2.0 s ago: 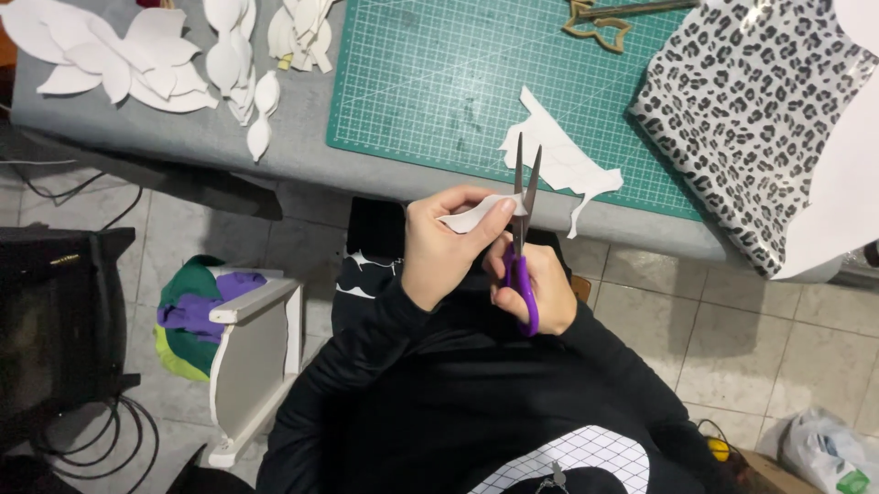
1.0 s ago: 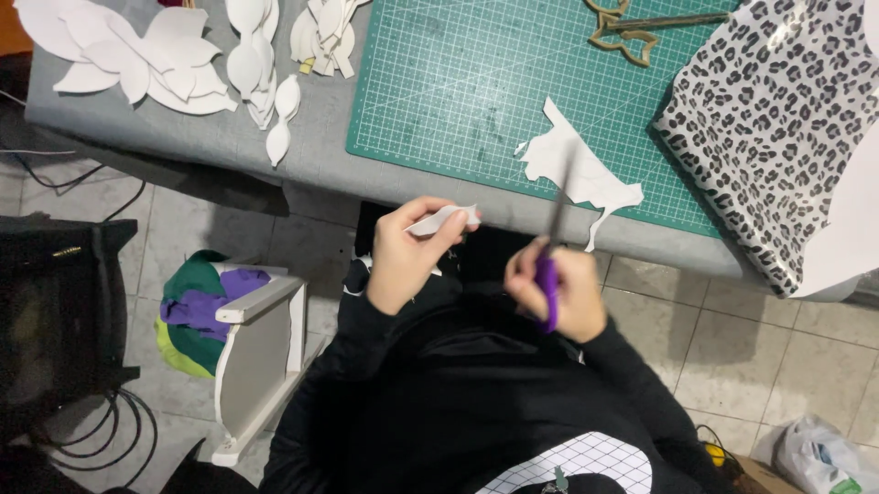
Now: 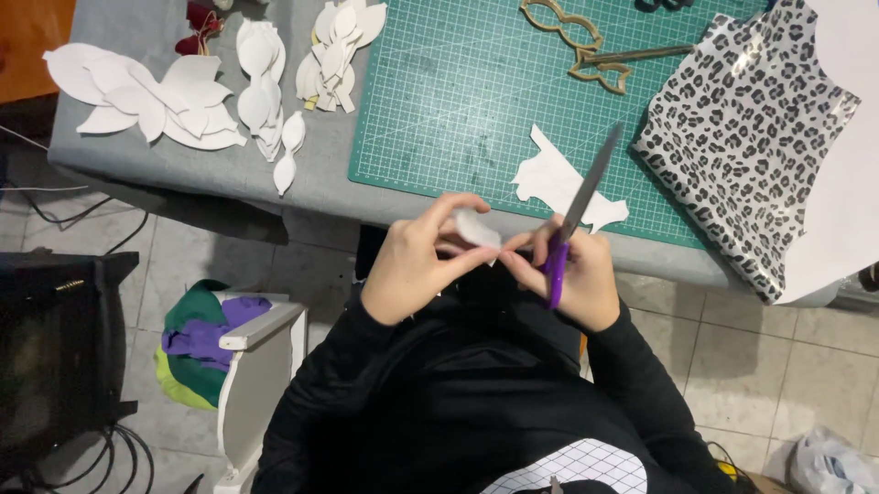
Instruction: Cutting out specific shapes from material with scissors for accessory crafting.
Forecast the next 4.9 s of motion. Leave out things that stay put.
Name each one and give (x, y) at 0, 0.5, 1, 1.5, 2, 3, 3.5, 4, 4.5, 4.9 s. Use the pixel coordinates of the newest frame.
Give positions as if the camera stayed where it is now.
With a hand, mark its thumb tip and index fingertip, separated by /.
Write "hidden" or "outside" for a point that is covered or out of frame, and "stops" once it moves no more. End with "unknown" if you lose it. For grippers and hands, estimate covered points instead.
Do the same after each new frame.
purple-handled scissors: (569, 226) (610, 216) (523, 281) (524, 262) (529, 262) (538, 268) (546, 278) (547, 278) (543, 276) (536, 267)
small white bow-shaped cutout: (477, 231) (511, 193) (500, 173) (511, 178) (517, 181) (533, 196) (538, 211) (535, 217) stops
left hand: (493, 251)/(482, 205) (504, 229)/(505, 217) (495, 203)/(497, 195) (508, 212)/(508, 205) (512, 216)/(512, 210) (520, 228)/(519, 225) (523, 237)/(521, 233) (523, 238)/(523, 234) (523, 225)/(522, 220) (527, 226)/(523, 223)
right hand: (507, 255)/(544, 260) (528, 235)/(563, 238) (502, 327)/(508, 311) (509, 312)/(510, 297) (511, 311)/(517, 297) (519, 323)/(530, 300) (528, 333)/(547, 312) (529, 334)/(548, 311) (520, 328)/(543, 309) (511, 321)/(526, 300)

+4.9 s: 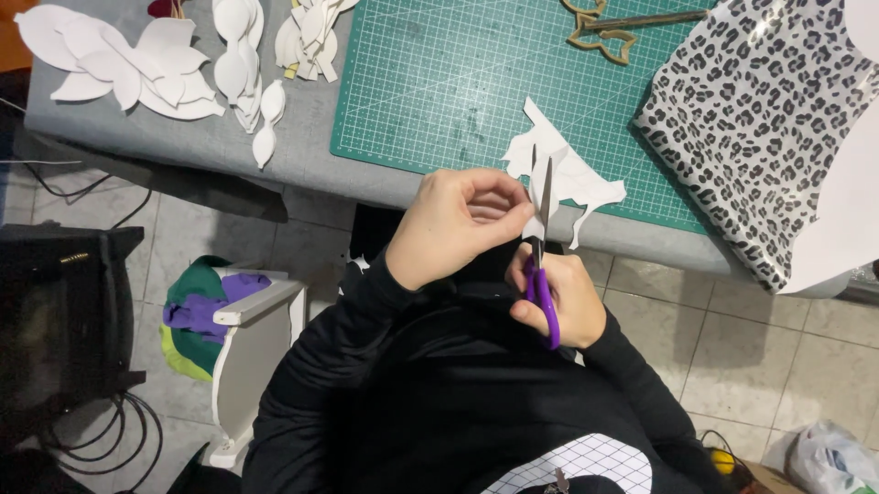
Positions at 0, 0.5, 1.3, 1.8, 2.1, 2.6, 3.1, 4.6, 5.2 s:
purple-handled scissors: (538, 252) (541, 252) (540, 250) (540, 244) (540, 246) (544, 251) (546, 246) (558, 252) (561, 257)
right hand: (510, 310)/(527, 287) (511, 307)/(529, 285) (513, 306)/(523, 286) (515, 300)/(509, 278) (519, 301)/(521, 285) (516, 303)/(529, 292) (524, 302)/(531, 288) (546, 315)/(561, 284) (547, 319)/(579, 292)

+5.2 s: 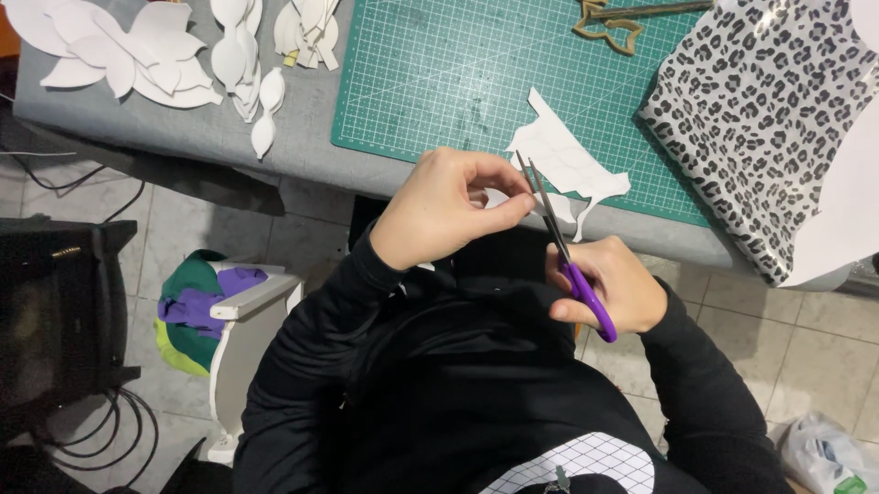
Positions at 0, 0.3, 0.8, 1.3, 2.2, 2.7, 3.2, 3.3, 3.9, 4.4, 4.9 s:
purple-handled scissors: (563, 252) (562, 252) (535, 246) (510, 231) (509, 211) (576, 250) (674, 230) (681, 232) (681, 227) (636, 168) (627, 169)
small white bow-shaped cutout: (529, 202) (529, 201) (518, 203) (494, 193) (337, 159) (308, 104) (306, 113) stops
larger irregular white material scrap: (564, 155) (564, 155) (564, 155) (564, 155) (564, 155) (564, 155) (564, 155) (564, 155) (583, 143) (563, 162) (544, 179)
left hand: (528, 203)/(525, 196) (528, 202)/(527, 196) (520, 202)/(518, 198) (496, 188)/(493, 183) (339, 161)/(333, 157) (325, 99)/(301, 98) (536, 128)/(536, 69) (569, 151)/(593, 88) (569, 162)/(558, 137) (563, 181)/(557, 172) (549, 210)/(546, 170)
right hand: (549, 315)/(580, 287) (545, 313)/(580, 289) (515, 307)/(531, 288) (481, 279)/(498, 274) (475, 241)/(483, 193) (526, 287)/(553, 281) (602, 252)/(623, 255) (604, 255)/(626, 257) (613, 240)/(628, 243) (573, 194)/(578, 193) (566, 202)/(570, 201)

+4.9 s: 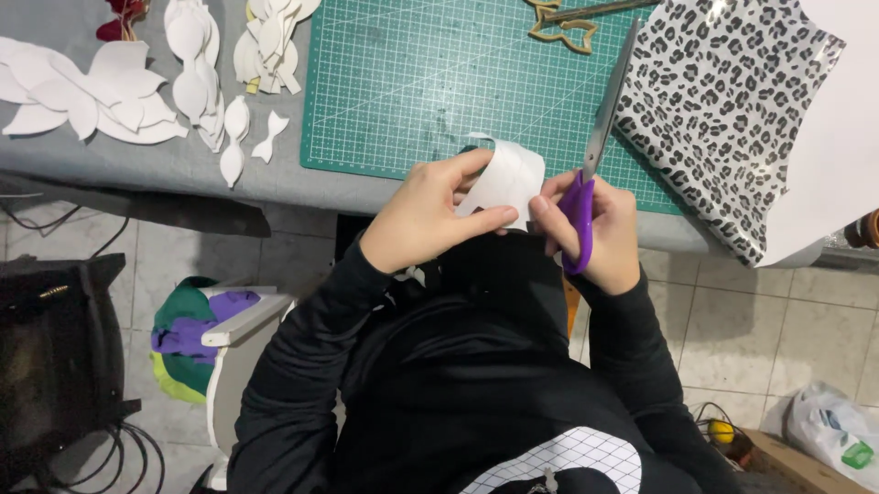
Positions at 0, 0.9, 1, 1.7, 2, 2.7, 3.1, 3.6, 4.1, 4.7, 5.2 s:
purple-handled scissors: (592, 163) (523, 247) (522, 243) (524, 242) (524, 242) (530, 241) (529, 244) (531, 241) (532, 244) (535, 242) (541, 247)
larger irregular white material scrap: (505, 181) (500, 150) (500, 150) (497, 146) (497, 151) (503, 139) (506, 139) (504, 141) (503, 139) (513, 141) (514, 145)
left hand: (513, 212)/(510, 171) (505, 192)/(490, 126) (505, 193)/(490, 123) (506, 191)/(493, 123) (505, 187)/(498, 129) (517, 197)/(486, 110) (516, 201)/(493, 111) (519, 201)/(489, 115) (515, 202)/(486, 114) (519, 207)/(488, 109) (514, 209)/(495, 111)
right hand: (535, 200)/(540, 199) (497, 305)/(509, 274) (497, 303)/(510, 271) (496, 299)/(520, 277) (495, 300)/(519, 278) (507, 300)/(505, 276) (512, 306)/(517, 280) (509, 304)/(508, 279) (510, 305)/(518, 287) (519, 305)/(516, 280) (520, 311)/(536, 289)

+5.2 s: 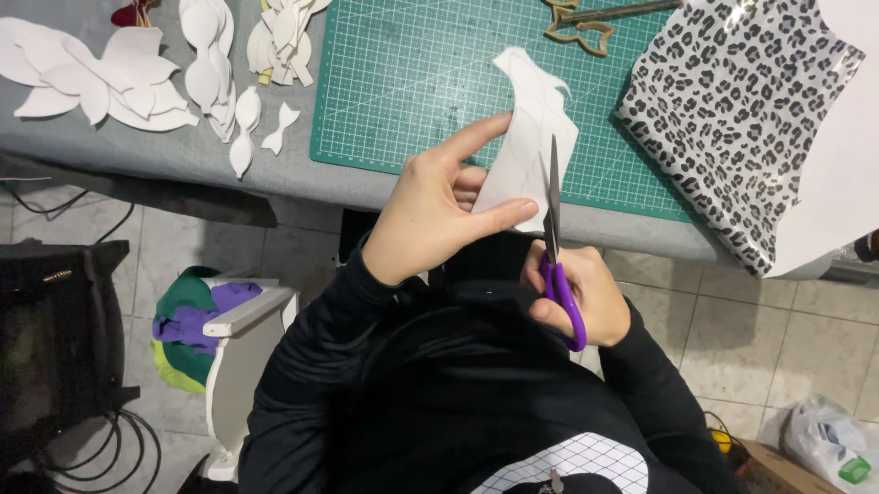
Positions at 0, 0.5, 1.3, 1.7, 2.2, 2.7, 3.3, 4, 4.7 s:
larger irregular white material scrap: (532, 143) (543, 143) (552, 154) (557, 158) (558, 163) (556, 163) (549, 169) (545, 167) (541, 172)
left hand: (530, 208)/(514, 108) (532, 207)/(519, 101) (530, 211)/(536, 110) (533, 214)/(553, 107) (530, 216)/(556, 108) (535, 193)/(552, 111) (533, 204)/(543, 105) (537, 191)/(530, 102) (534, 192)/(510, 101)
right hand: (531, 311)/(546, 289) (541, 314)/(545, 285) (548, 317)/(562, 289) (557, 315)/(569, 282) (553, 315)/(577, 285) (546, 314)/(555, 288) (537, 305)/(541, 284) (530, 297)/(535, 284) (533, 293)/(508, 262)

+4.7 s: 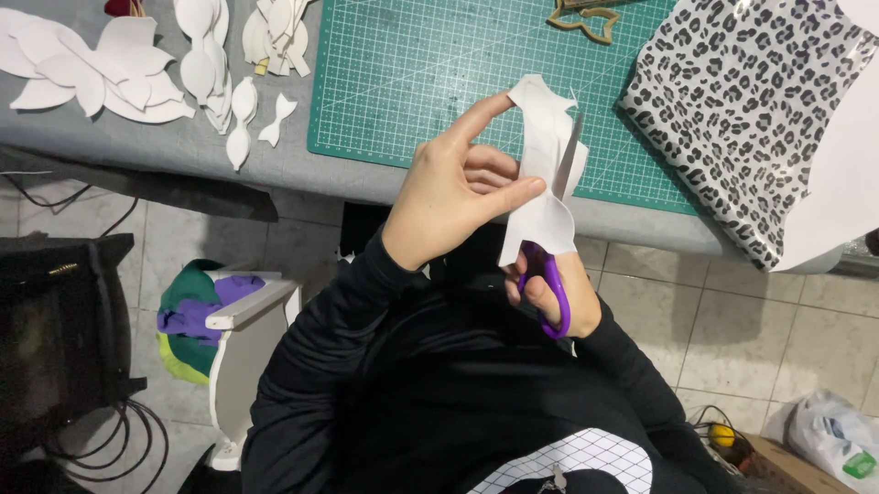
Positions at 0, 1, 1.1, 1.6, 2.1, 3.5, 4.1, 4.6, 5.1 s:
purple-handled scissors: (549, 236) (557, 232) (559, 231) (563, 225) (562, 225) (571, 229) (574, 227) (570, 226) (563, 223)
larger irregular white material scrap: (545, 165) (548, 169) (548, 168) (562, 156) (562, 161) (577, 173) (579, 178) (562, 191) (552, 192)
left hand: (537, 186)/(513, 91) (540, 190)/(531, 80) (539, 191)/(530, 79) (553, 173)/(549, 165) (548, 176)/(543, 170) (552, 183)/(549, 179) (554, 190)/(548, 183) (561, 185)/(560, 181) (556, 178)/(556, 178)
right hand: (536, 289)/(510, 258) (540, 289)/(536, 277) (542, 291)/(541, 277) (538, 287)/(540, 273) (546, 289)/(541, 271) (553, 297)/(573, 272) (554, 297)/(576, 269) (548, 293)/(558, 270) (538, 274)/(528, 250)

